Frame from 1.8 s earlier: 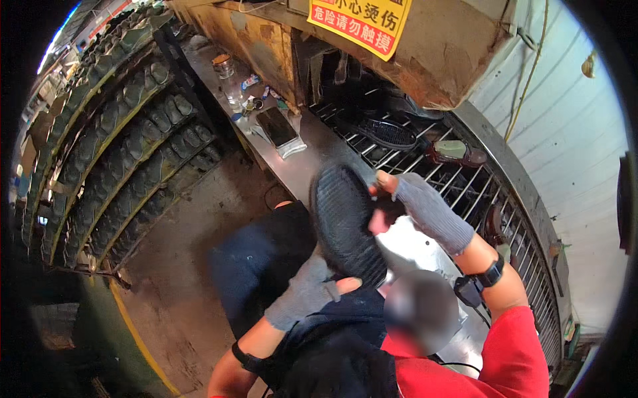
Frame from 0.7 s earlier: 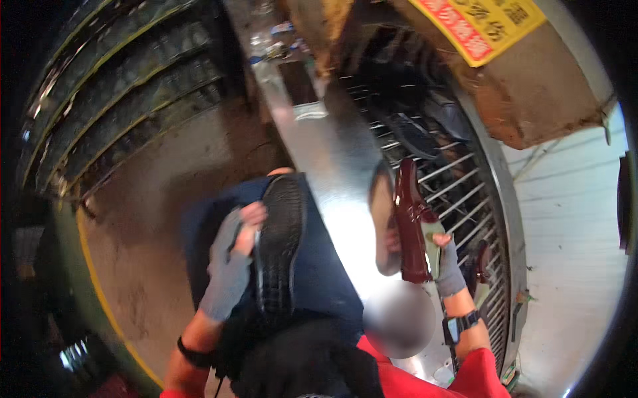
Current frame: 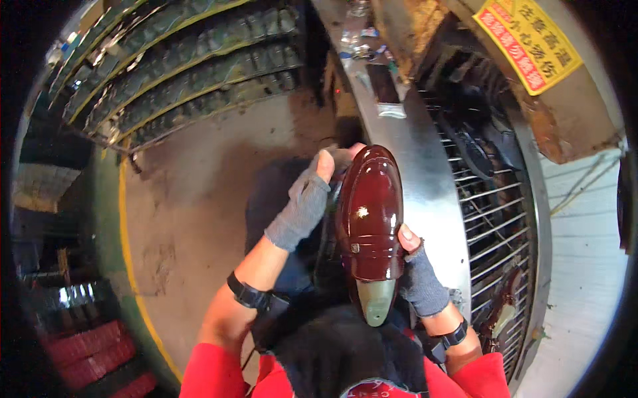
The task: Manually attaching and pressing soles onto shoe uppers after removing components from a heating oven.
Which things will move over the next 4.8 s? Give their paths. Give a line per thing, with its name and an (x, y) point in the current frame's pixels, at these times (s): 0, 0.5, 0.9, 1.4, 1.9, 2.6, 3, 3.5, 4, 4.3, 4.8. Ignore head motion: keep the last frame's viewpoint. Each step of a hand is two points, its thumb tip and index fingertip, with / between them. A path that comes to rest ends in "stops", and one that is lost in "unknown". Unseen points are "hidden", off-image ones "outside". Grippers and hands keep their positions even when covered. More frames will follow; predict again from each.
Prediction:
black loafer sole: (332, 224) (330, 197) (307, 211) (311, 229) (289, 223) (373, 212) (359, 214) (339, 248) (342, 302) (351, 311) (354, 252)
burgundy loafer upper on last: (372, 227) (387, 222) (338, 224) (340, 229) (334, 245) (394, 233) (379, 222) (376, 247) (376, 294) (376, 307) (371, 247)
left hand: (340, 162)/(350, 144) (323, 139)/(347, 135) (302, 140)/(345, 139) (327, 167)/(352, 149) (334, 270)/(329, 185) (353, 233)/(352, 175) (360, 205)/(361, 189) (359, 266)/(346, 214) (347, 239)/(356, 264) (347, 254)/(355, 273) (315, 198)/(334, 216)
right hand: (404, 223)/(367, 225) (425, 213)/(378, 216) (376, 218)/(340, 221) (378, 222)/(340, 226) (361, 250)/(329, 260) (413, 232)/(405, 185) (376, 254)/(379, 195) (357, 286)/(366, 222) (365, 336)/(368, 264) (362, 346)/(370, 275) (420, 202)/(368, 213)

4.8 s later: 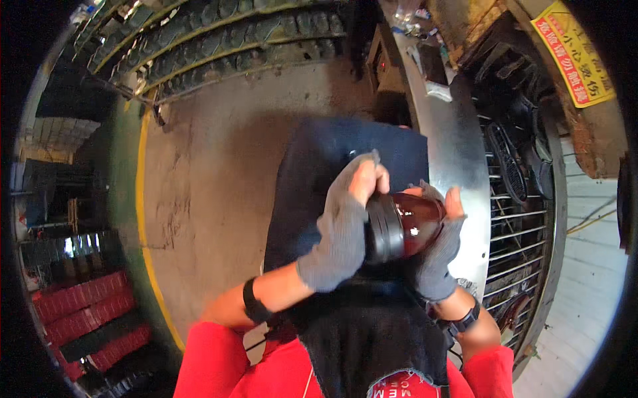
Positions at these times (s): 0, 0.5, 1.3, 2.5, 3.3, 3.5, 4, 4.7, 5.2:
black loafer sole: (382, 229) (394, 194) (390, 196) (363, 229) (353, 249) (351, 169) (387, 174) hidden hidden
burgundy loafer upper on last: (417, 224) (365, 194) (365, 208) (401, 224) (373, 201) (373, 164) (418, 175) (508, 310) (508, 310)
left hand: (364, 161)/(378, 185) (327, 149)/(373, 157) (312, 157)/(375, 170) (427, 102)/(431, 142) (377, 156)/(356, 110) (350, 160)/(353, 140) (366, 182)/(374, 180) (359, 170)/(366, 171) (376, 175)/(385, 179)
right hand: (465, 188)/(409, 189) (320, 332)/(336, 295) (392, 233)/(396, 190) (429, 192)/(386, 182) (401, 218)/(388, 202) (400, 176)/(378, 168) (430, 196)/(415, 186) (500, 226)/(521, 210) (473, 207)/(486, 172)

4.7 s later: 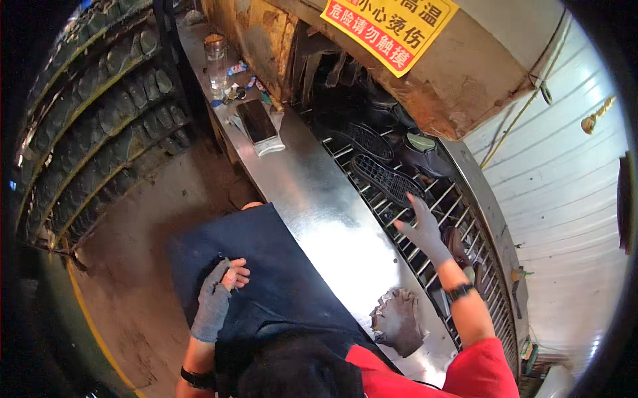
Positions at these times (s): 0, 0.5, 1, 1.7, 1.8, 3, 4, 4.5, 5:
black treaded boot sole: (387, 179) (337, 219) (257, 278) (267, 273) (265, 276) (260, 284) (216, 280) (209, 292) (215, 289)
black boot upper on last: (424, 154) (424, 154) (413, 152) (429, 199) (424, 195) (300, 262) (256, 293) (252, 306) (212, 342)
left hand: (230, 269)/(242, 262) (246, 265)/(261, 259) (255, 287)/(257, 278) (252, 279)/(255, 263) (255, 280)/(257, 265) (248, 233)/(244, 218) (185, 223)/(233, 202) (190, 265)/(231, 218) (178, 345)/(167, 262)
right hand: (401, 223)/(414, 195) (352, 237)/(344, 201) (414, 165)/(419, 136) (435, 205)/(428, 205) (434, 205)/(428, 204) (327, 237)/(298, 248) (305, 257)/(270, 272) (300, 266)/(270, 281) (255, 311)/(272, 305)

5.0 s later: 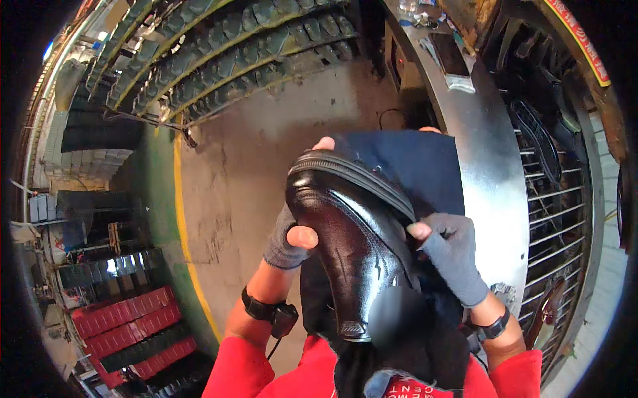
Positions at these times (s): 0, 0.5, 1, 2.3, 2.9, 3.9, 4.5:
black treaded boot sole: (384, 191) (432, 206) (449, 221) (407, 207) (421, 216) (421, 171) (515, 204)
black boot upper on last: (351, 249) (405, 247) (486, 283) (435, 219) (413, 159) (410, 120) (549, 230)
left hand: (310, 238)/(327, 143) (355, 224)/(384, 161) (478, 261)/(459, 164) (385, 254)/(418, 246) (410, 252)/(417, 199) (412, 192)/(401, 139) (491, 277)/(522, 256)
right hand: (407, 234)/(420, 235) (452, 239)/(451, 195) (469, 249)/(470, 174) (444, 184)/(437, 155) (445, 233)/(440, 197) (432, 165)/(416, 137) (553, 256)/(537, 241)

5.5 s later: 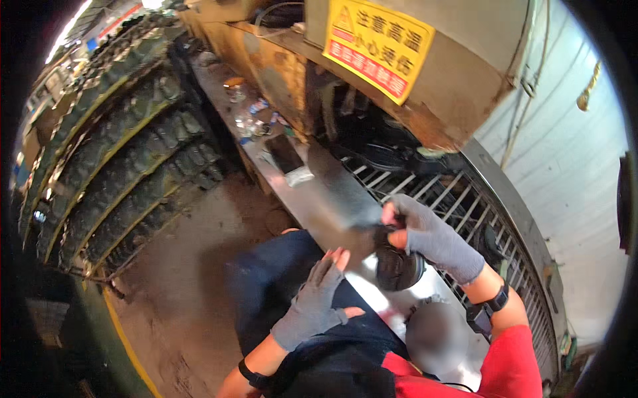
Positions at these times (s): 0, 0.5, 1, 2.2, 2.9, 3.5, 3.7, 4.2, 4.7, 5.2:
black treaded boot sole: (397, 261) (302, 286) (299, 282) (285, 288) (254, 290) (245, 283) (249, 270) (264, 298) (293, 264) (302, 290)
black boot upper on last: (434, 161) (439, 166) (439, 205) (337, 270) (284, 308) (275, 316) (255, 317) (258, 342) (283, 320) (311, 327)
left hand: (360, 302)/(345, 256) (291, 306)/(291, 294) (282, 293)/(275, 279) (264, 241)/(270, 229) (228, 253)/(262, 233) (240, 306)/(257, 257) (258, 330)/(230, 259) (224, 338)/(222, 277) (275, 311)/(276, 256) (341, 311)/(320, 257)
right hand: (393, 236)/(390, 224) (450, 157)/(439, 171) (460, 197)/(440, 198) (368, 250)/(340, 265) (328, 281)/(307, 300) (326, 295)/(303, 309) (291, 306)/(294, 319) (298, 321)/(284, 295) (311, 277)/(320, 282) (326, 301)/(303, 266)

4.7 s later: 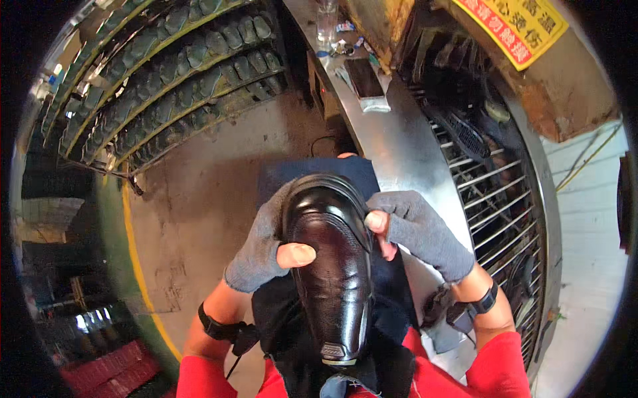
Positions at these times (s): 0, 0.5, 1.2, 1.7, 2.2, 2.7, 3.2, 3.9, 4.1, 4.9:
black treaded boot sole: (354, 199) (365, 236) (345, 235) (352, 195) (329, 229) (334, 281) (327, 209) (339, 242) (363, 281) (321, 213)
black boot upper on last: (332, 274) (382, 293) (391, 250) (383, 229) (361, 242) (323, 213) (325, 181) (331, 206) (341, 238) (304, 272)
left hand: (319, 255)/(332, 182) (398, 278)/(388, 201) (364, 281)/(309, 208) (356, 264)/(327, 192) (303, 240)/(301, 205) (317, 311)/(325, 271) (322, 222)/(311, 190) (304, 257)/(303, 181) (306, 274)/(326, 238) (191, 279)/(218, 226)
right hand: (369, 222)/(373, 230) (391, 260)/(372, 205) (424, 260)/(400, 242) (384, 296)/(388, 232) (348, 194)/(348, 171) (367, 308)/(357, 268) (341, 216)/(349, 196) (349, 255)/(334, 194) (384, 297)/(360, 216) (384, 272)/(354, 251)

